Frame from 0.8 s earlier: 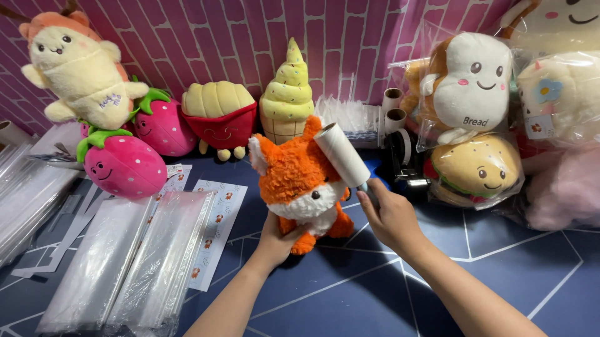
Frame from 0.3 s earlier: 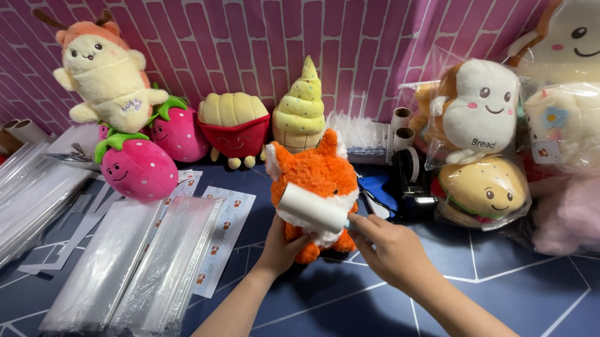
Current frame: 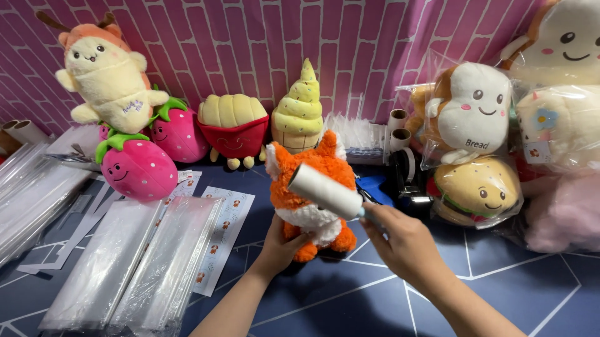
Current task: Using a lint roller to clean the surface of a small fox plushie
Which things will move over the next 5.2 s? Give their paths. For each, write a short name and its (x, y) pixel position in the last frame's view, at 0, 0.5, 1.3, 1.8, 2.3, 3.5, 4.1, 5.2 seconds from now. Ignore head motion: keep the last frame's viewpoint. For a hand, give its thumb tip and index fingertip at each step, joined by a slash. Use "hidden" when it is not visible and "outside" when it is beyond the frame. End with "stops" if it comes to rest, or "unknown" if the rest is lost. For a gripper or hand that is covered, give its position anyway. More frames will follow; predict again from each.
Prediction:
white lint roller: (329, 194) (309, 230) (307, 234) (320, 212) (332, 195) (322, 205) (328, 227) (357, 184)
left hand: (313, 231)/(300, 197) (323, 238)/(313, 201) (322, 241)/(307, 203) (321, 240)/(303, 206) (319, 235)/(299, 204) (320, 238)/(303, 202) (318, 236)/(296, 196) (313, 240)/(298, 201)
right hand: (365, 225)/(363, 207) (351, 253)/(345, 233) (349, 259)/(344, 241) (355, 245)/(356, 230) (362, 230)/(368, 226) (357, 238)/(355, 226) (358, 229)/(357, 229) (373, 208)/(366, 209)

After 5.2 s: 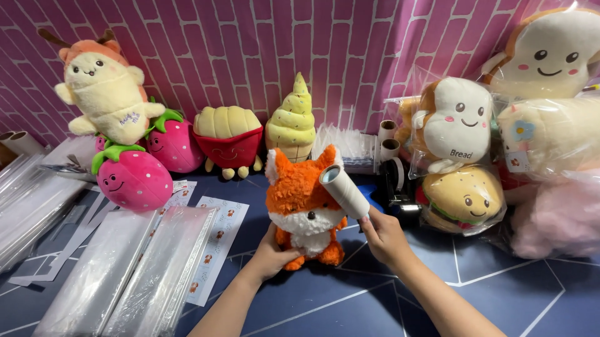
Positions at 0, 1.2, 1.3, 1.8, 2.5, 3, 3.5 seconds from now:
white lint roller: (348, 195) (313, 253) (312, 256) (312, 259) (307, 258) (311, 262) (312, 251)
left hand: (305, 250)/(291, 212) (287, 223)/(284, 197) (285, 224)/(286, 197) (260, 205)/(289, 199) (269, 217)/(285, 196) (282, 218)/(291, 207) (292, 210)/(296, 198)
right hand: (363, 218)/(357, 219) (339, 258)/(346, 252) (338, 260)/(344, 255) (340, 259)/(349, 253) (335, 264)/(346, 259) (339, 263)/(349, 256) (341, 255)/(349, 253)

